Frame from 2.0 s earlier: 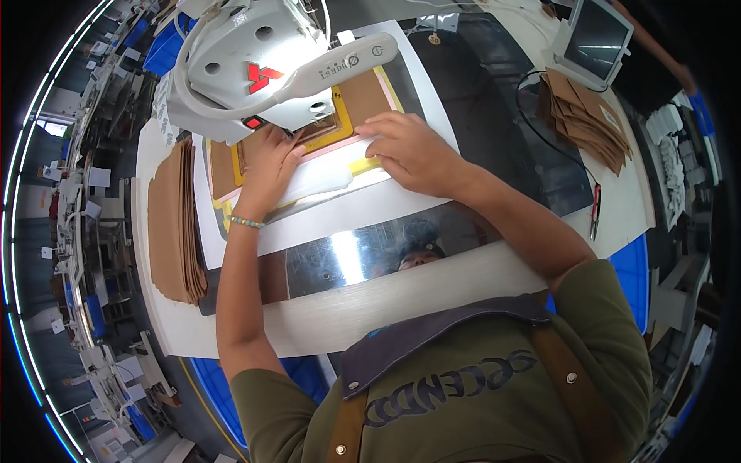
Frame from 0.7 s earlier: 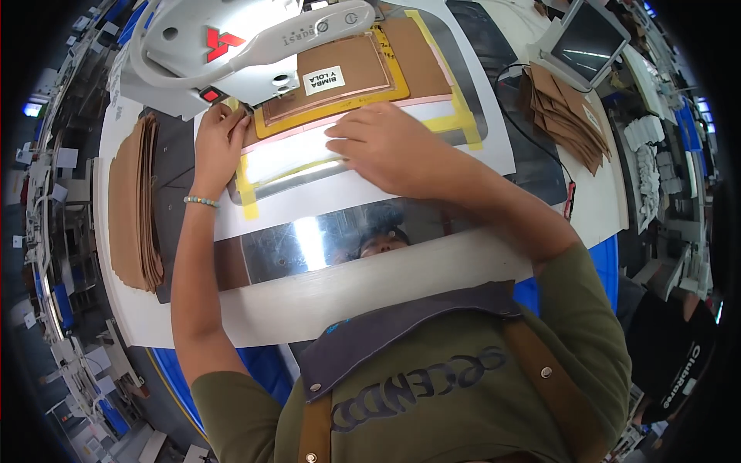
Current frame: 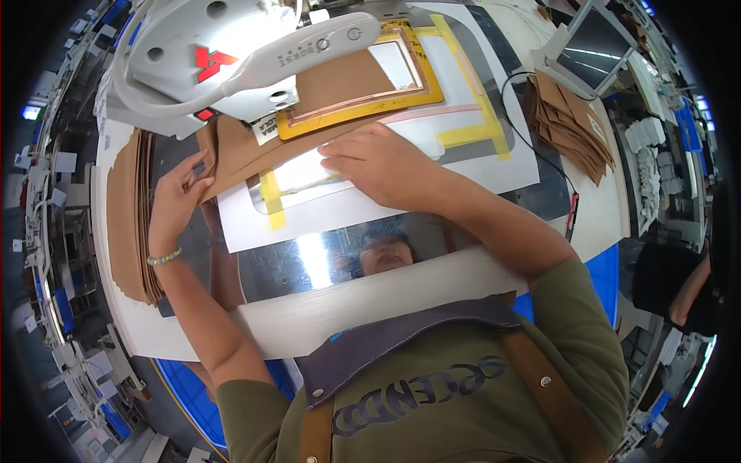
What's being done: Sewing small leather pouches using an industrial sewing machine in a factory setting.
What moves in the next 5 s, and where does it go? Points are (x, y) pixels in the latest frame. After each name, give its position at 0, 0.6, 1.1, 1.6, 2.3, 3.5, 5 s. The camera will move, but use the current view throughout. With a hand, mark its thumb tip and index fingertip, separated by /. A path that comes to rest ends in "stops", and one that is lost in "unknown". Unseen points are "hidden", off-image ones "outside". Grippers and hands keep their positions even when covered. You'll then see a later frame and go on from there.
brown panel with labelled pocket: (284, 116) (218, 168) (184, 334) (201, 377) stops
thin white backing sheet: hidden hidden hidden hidden hidden (329, 166) (346, 86)
left hand: (207, 180)/(202, 151) (158, 214)/(151, 198) (177, 396)/(160, 396) (219, 400)/(212, 411) (140, 357)/(132, 351) (311, 161)/(309, 163) (305, 163)/(286, 126)
right hand: (349, 176)/(326, 166) (336, 168)/(329, 147) (341, 151)/(336, 143) (338, 152)/(332, 138) (340, 147)/(341, 140) (331, 164)/(324, 147) (389, 70)/(391, 71)

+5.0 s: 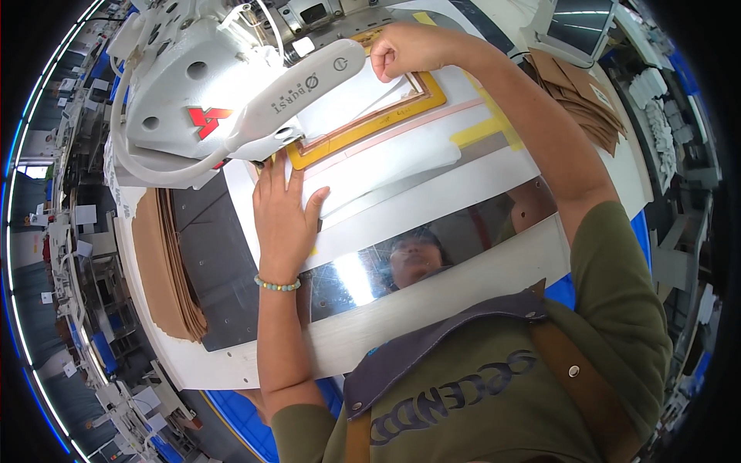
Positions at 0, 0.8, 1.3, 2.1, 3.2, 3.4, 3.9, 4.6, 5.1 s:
large brown fabric panel: (154, 264) (154, 264) (154, 264) (154, 264) (143, 241) (150, 217) (221, 231) (223, 223) (224, 235)
left hand: (323, 188)/(297, 155) (326, 191)/(295, 159) (314, 191)/(291, 158) (175, 220)/(166, 212) (107, 251)/(102, 246) (179, 224)/(177, 199) (257, 253)/(257, 228) (237, 205)/(217, 178) (238, 305)/(211, 285)
right hand: (386, 80)/(388, 80) (417, 86)/(414, 90) (395, 70)/(399, 77) (419, 99)/(404, 99) (377, 159)/(372, 166) (389, 163)/(380, 168) (311, 210)/(288, 205) (311, 197)/(306, 197) (305, 204)/(299, 204)

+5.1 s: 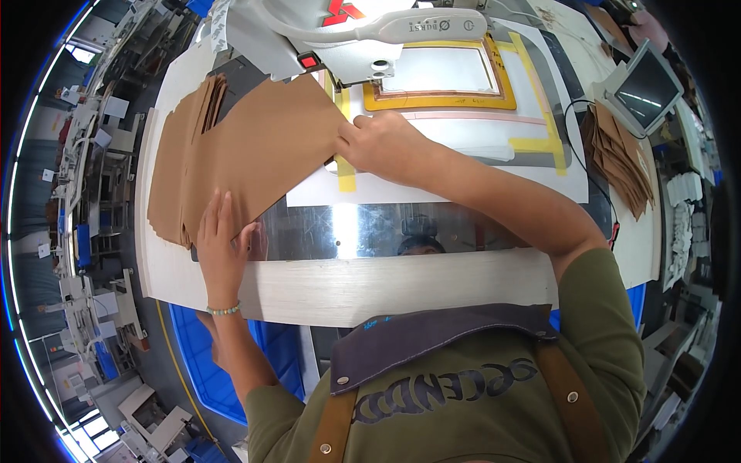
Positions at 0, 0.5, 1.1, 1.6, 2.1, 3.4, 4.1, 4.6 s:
large brown fabric panel: (266, 145) (282, 131) (433, 68) (448, 71) (445, 73) (436, 77) (444, 76) (512, 70)
brown pocket piece with white label: (623, 150) (623, 150) (623, 150) (623, 150) (623, 150) (623, 150) (628, 119) (423, 66)
left hand: (246, 222)/(228, 191) (254, 213)/(246, 186) (365, 142)/(366, 110) (342, 147)/(344, 115) (336, 144)/(336, 117) (324, 143)/(324, 114) (317, 133)/(317, 105) (344, 93)/(348, 84)
right hand: (357, 147)/(352, 144) (390, 134)/(385, 131) (541, 119)/(539, 115) (524, 143)/(534, 112) (527, 139)/(532, 109) (586, 119)/(589, 101) (633, 125)/(631, 125) (430, 60)/(430, 60)

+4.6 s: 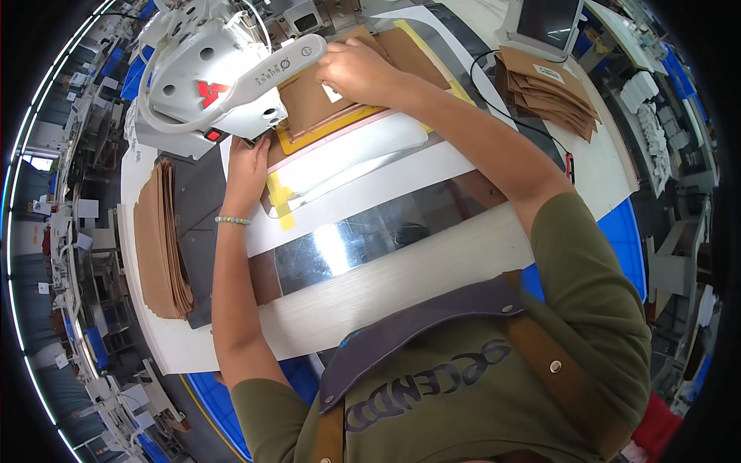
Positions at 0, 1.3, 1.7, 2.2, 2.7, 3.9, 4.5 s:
large brown fabric panel: (399, 58) (371, 86) (370, 83) (364, 80) (363, 80) (370, 84) (349, 140)
brown pocket piece with white label: (324, 90) (345, 91) (344, 89) (338, 89) (336, 90) (337, 99) (345, 129)
left hand: (264, 143)/(266, 134) (232, 131)/(233, 123) (283, 126)/(291, 108) (279, 120)/(282, 105) (279, 119)/(281, 103) (263, 131)/(265, 118) (248, 178)/(251, 164)
right hand: (325, 83)/(326, 83) (315, 128)/(296, 134) (315, 127)/(300, 134) (311, 128)/(296, 137) (313, 126)/(297, 134) (312, 115)/(297, 118) (317, 133)/(302, 141)

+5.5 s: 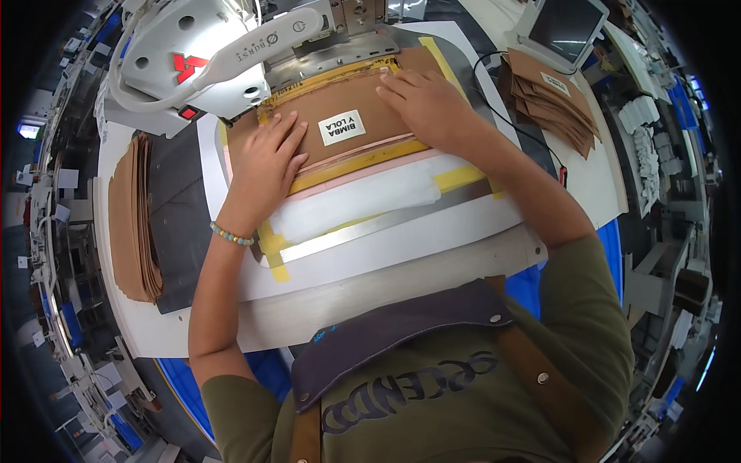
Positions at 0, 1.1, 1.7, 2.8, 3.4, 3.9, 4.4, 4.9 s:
large brown fabric panel: (347, 122) (323, 128) (300, 134) (254, 155) (246, 153) (244, 156) (239, 135) (231, 119)
brown pocket piece with white label: (345, 123) (318, 129) (287, 137) (239, 160) (240, 162) (239, 158) (233, 140) (227, 123)
left hand: (300, 156)/(305, 123) (294, 157)/(287, 125) (301, 155)/(295, 125) (254, 179)/(253, 152) (268, 193)/(281, 168) (270, 187)/(286, 164) (266, 163)/(280, 141) (264, 135)/(272, 119)
right hand: (405, 107)/(384, 91) (379, 111)/(363, 94) (339, 125)/(327, 108) (343, 104)/(335, 93) (314, 156)/(286, 150) (331, 144)/(308, 137) (353, 114)/(339, 104) (352, 115)/(340, 107)

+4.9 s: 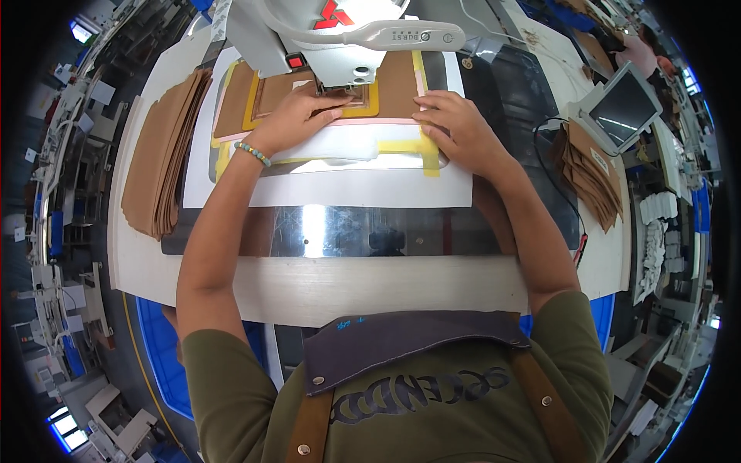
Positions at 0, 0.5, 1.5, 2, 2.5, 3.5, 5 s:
large brown fabric panel: (315, 88) (324, 91) (368, 88) (402, 86) (172, 179) (195, 344) hidden
brown pocket piece with white label: (308, 90) (311, 90) (374, 85) (414, 84) (178, 171) (198, 344) hidden
left hand: (340, 115)/(350, 103) (245, 106)/(251, 92) (288, 108)/(273, 100) (326, 93)/(309, 109) (105, 217)/(84, 207) (201, 337)/(181, 331) (352, 147)/(342, 117)
right hand: (429, 128)/(419, 117) (425, 134)/(413, 121) (388, 161)/(380, 144) (398, 154)/(400, 138) (402, 136)/(407, 129) (402, 131)/(397, 126) (381, 98)/(379, 96)

